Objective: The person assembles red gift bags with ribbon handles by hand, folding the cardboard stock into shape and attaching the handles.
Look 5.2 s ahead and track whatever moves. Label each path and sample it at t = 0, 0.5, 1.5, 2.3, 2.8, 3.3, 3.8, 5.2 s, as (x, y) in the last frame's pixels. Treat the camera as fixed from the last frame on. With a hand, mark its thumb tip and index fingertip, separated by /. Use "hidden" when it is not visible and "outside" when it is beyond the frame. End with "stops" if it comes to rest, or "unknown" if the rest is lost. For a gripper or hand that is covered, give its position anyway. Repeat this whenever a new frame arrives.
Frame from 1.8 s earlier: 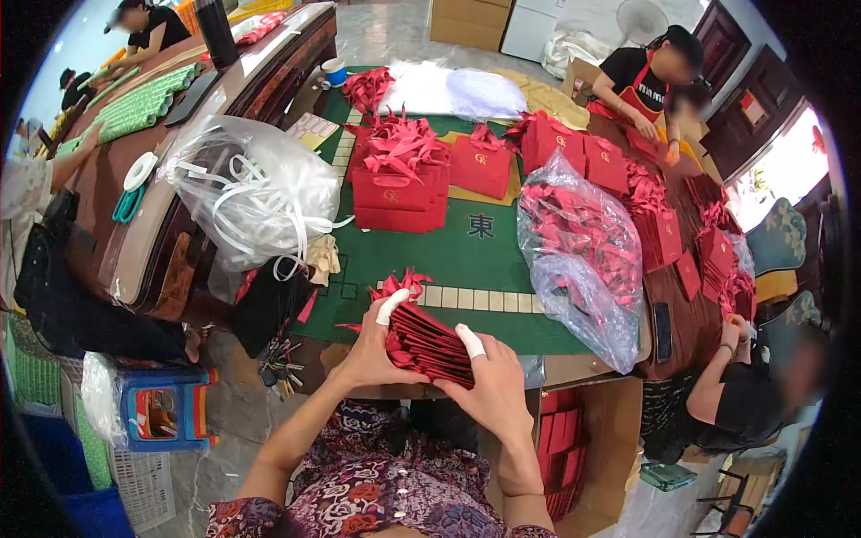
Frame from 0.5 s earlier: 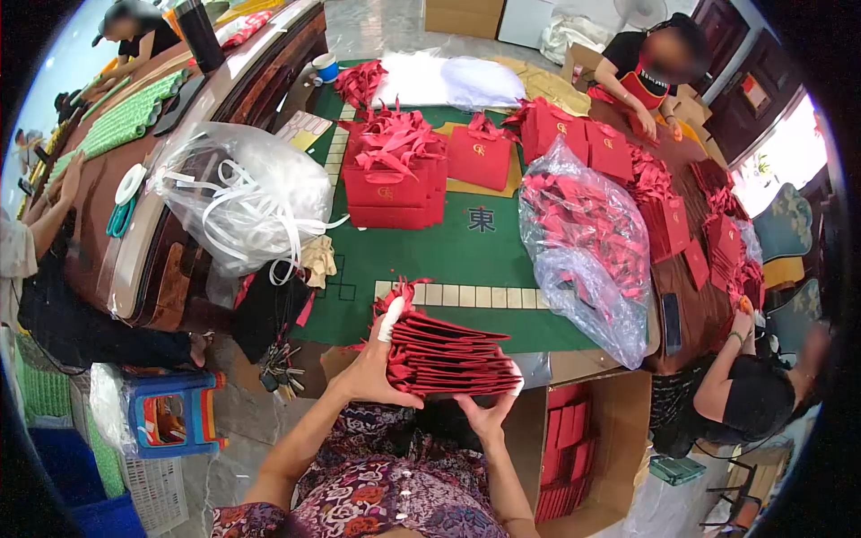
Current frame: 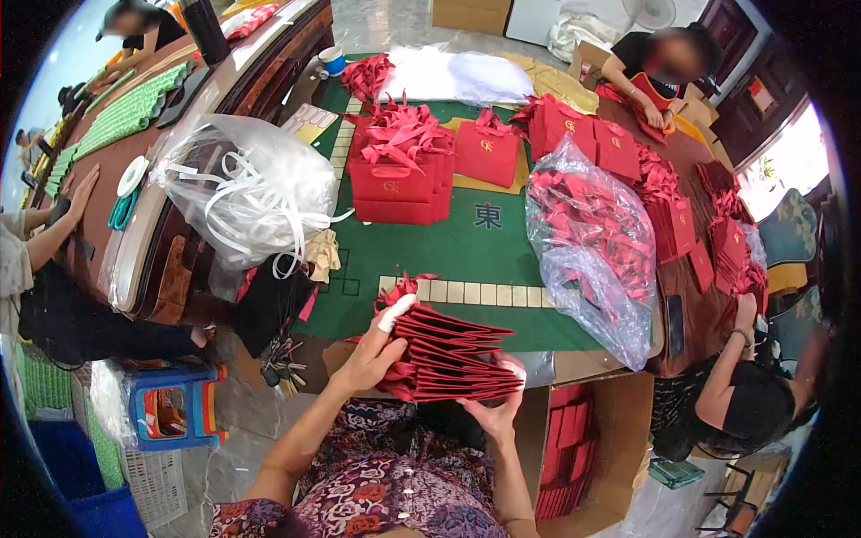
left hand: (401, 342)/(407, 298) (406, 328)/(418, 291) (401, 422)/(412, 302) (416, 389)/(414, 304) (415, 395)/(411, 311) (422, 393)/(399, 304) stops
right hand: (456, 398)/(502, 363) (456, 406)/(488, 381) (447, 394)/(487, 365) (517, 350)/(522, 325) (503, 330)/(497, 322) (494, 333)/(482, 328) (507, 418)/(499, 325) (445, 404)/(497, 324)

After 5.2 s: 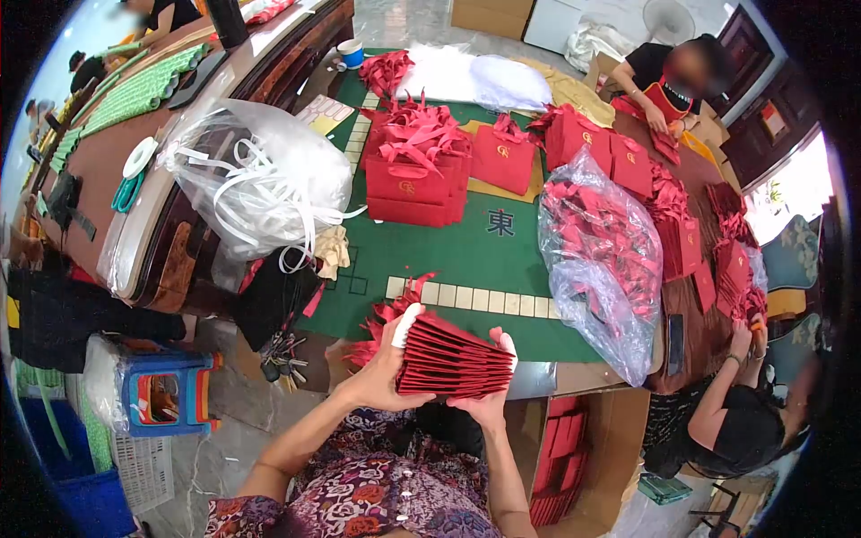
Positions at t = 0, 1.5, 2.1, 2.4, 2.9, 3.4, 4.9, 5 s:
thick stack of red gift bags: (453, 359) (452, 360) (453, 361) (454, 360) (455, 361) (435, 357) hidden hidden
right hand: (449, 410)/(505, 333) (449, 403)/(509, 344) (487, 395)/(505, 380) (494, 389)/(510, 367) (522, 381)/(520, 345) (432, 395)/(457, 334) (441, 189)/(461, 183) (441, 191)/(459, 187)

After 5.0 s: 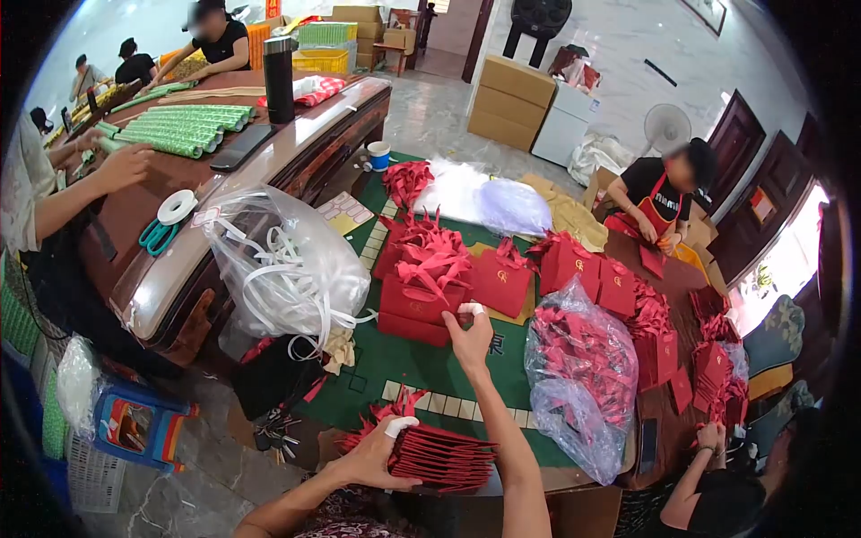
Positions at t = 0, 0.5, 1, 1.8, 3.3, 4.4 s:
small bunch of red gift bags: (418, 307) (419, 329) (429, 382) (419, 393) hidden hidden
right hand: (445, 312)/(461, 310) (445, 316)/(454, 313) (441, 370)/(444, 362) (431, 391)/(435, 381) (463, 425)/(452, 407) (439, 475)/(476, 437)

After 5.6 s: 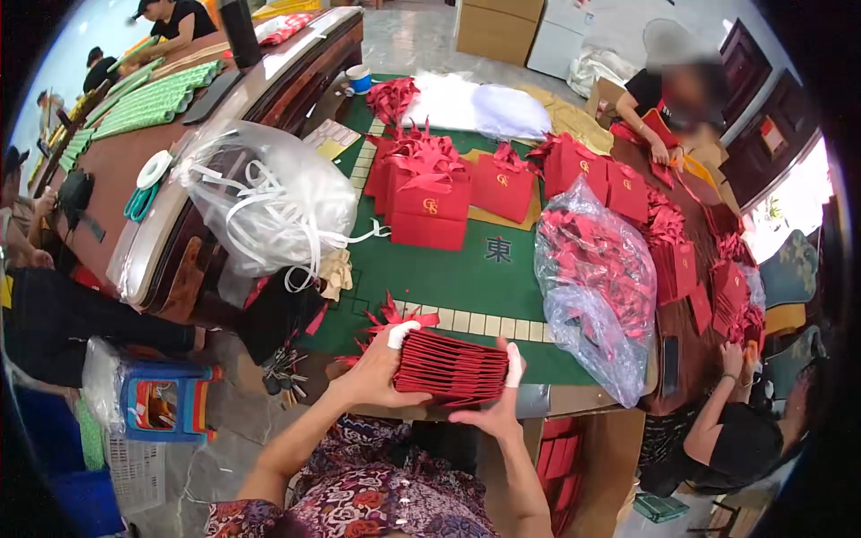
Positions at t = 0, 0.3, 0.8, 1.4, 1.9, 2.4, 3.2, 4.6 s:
thick stack of red gift bags: (451, 369) (432, 368) (427, 360) (444, 391) (449, 420) (436, 431) stops
left hand: (426, 398)/(421, 327) (427, 398)/(424, 327) (398, 391)/(364, 325) (409, 401)/(421, 389) (442, 431)/(410, 398) (429, 433)/(409, 396) (434, 438)/(409, 402) (421, 424)/(411, 388)
right hand: (448, 420)/(516, 344) (442, 406)/(455, 336) (454, 357)/(471, 325) (470, 383)/(469, 372) (473, 430)/(481, 408) (473, 433)/(489, 396) (439, 384)/(443, 378) (456, 419)/(475, 384)

